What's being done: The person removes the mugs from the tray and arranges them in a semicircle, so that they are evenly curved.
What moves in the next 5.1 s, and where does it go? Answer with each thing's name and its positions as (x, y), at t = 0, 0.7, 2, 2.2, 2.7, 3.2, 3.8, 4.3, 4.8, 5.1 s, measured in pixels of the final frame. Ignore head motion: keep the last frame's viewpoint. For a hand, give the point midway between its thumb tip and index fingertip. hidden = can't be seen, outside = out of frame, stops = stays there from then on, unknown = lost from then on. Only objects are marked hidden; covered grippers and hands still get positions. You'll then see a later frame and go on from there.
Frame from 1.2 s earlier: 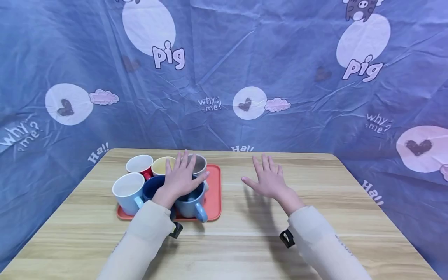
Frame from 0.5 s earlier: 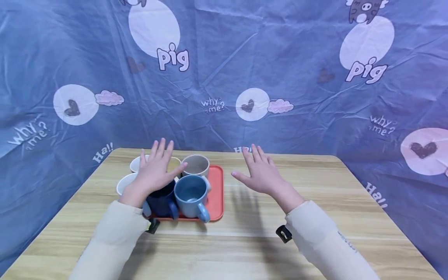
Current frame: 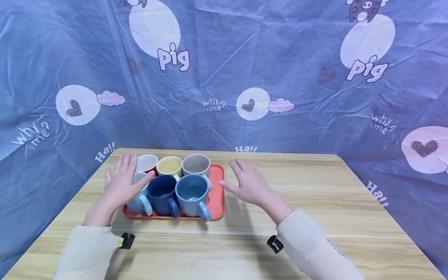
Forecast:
steel blue mug: (193, 196) (193, 196) (191, 196) (191, 195) (191, 194) (191, 194) (190, 193) (196, 188) (217, 173) (229, 165)
left hand: (145, 163) (122, 188) (131, 206) stops
right hand: (230, 173) (216, 194) (204, 212) (204, 213) (203, 211) (203, 212) (204, 211) (212, 207) (234, 192) (247, 183)

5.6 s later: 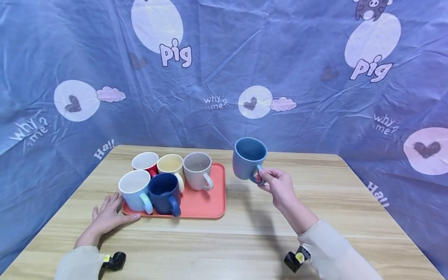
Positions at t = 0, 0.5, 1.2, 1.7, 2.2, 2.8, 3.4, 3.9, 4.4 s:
steel blue mug: (249, 159) (251, 162) (247, 165) stops
right hand: (263, 173) (262, 173) (259, 177) (258, 178) (261, 178) (262, 176) (267, 167) (254, 156) (225, 159)

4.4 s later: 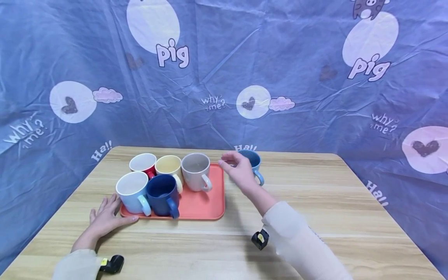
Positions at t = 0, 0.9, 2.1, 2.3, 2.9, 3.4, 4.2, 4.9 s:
navy blue mug: (162, 194) (162, 194) (162, 195) (163, 194) (163, 195) (162, 194) (188, 177) (222, 174)
right hand: (223, 160) (179, 196) (172, 209) (172, 208) (175, 208) (175, 208) (204, 192) (242, 190)

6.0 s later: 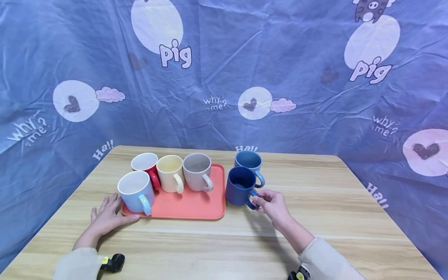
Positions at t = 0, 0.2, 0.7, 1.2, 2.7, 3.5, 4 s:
right hand: (258, 200) (258, 200) (258, 201) (257, 201) (241, 175) (175, 187) (156, 199)

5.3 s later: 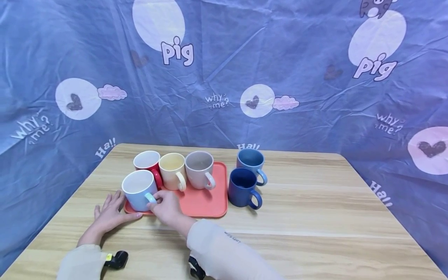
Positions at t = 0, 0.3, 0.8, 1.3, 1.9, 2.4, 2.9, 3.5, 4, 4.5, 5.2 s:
light blue mug with white interior: (139, 191) (139, 191) (139, 188) (142, 180) (161, 155) (192, 137) (226, 123) (261, 119) (274, 128) (276, 140) (275, 156)
right hand: (150, 207) (150, 205) (151, 200) (157, 190) (181, 165) (213, 145) (248, 131) (281, 127) (291, 135) (291, 148) (289, 163)

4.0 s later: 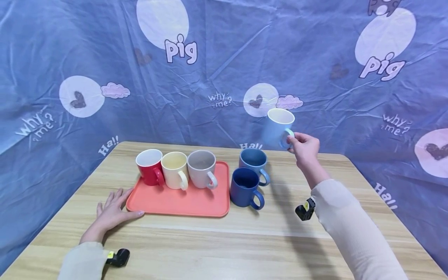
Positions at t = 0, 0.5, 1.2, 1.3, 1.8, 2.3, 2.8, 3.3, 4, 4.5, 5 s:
light blue mug with white interior: (278, 128) (280, 141) (278, 156) (278, 157) (277, 161) stops
right hand: (294, 135) (295, 149) (292, 163) (291, 164) (291, 170) (289, 173) (287, 173) (286, 173) (292, 168) (289, 146) (249, 146)

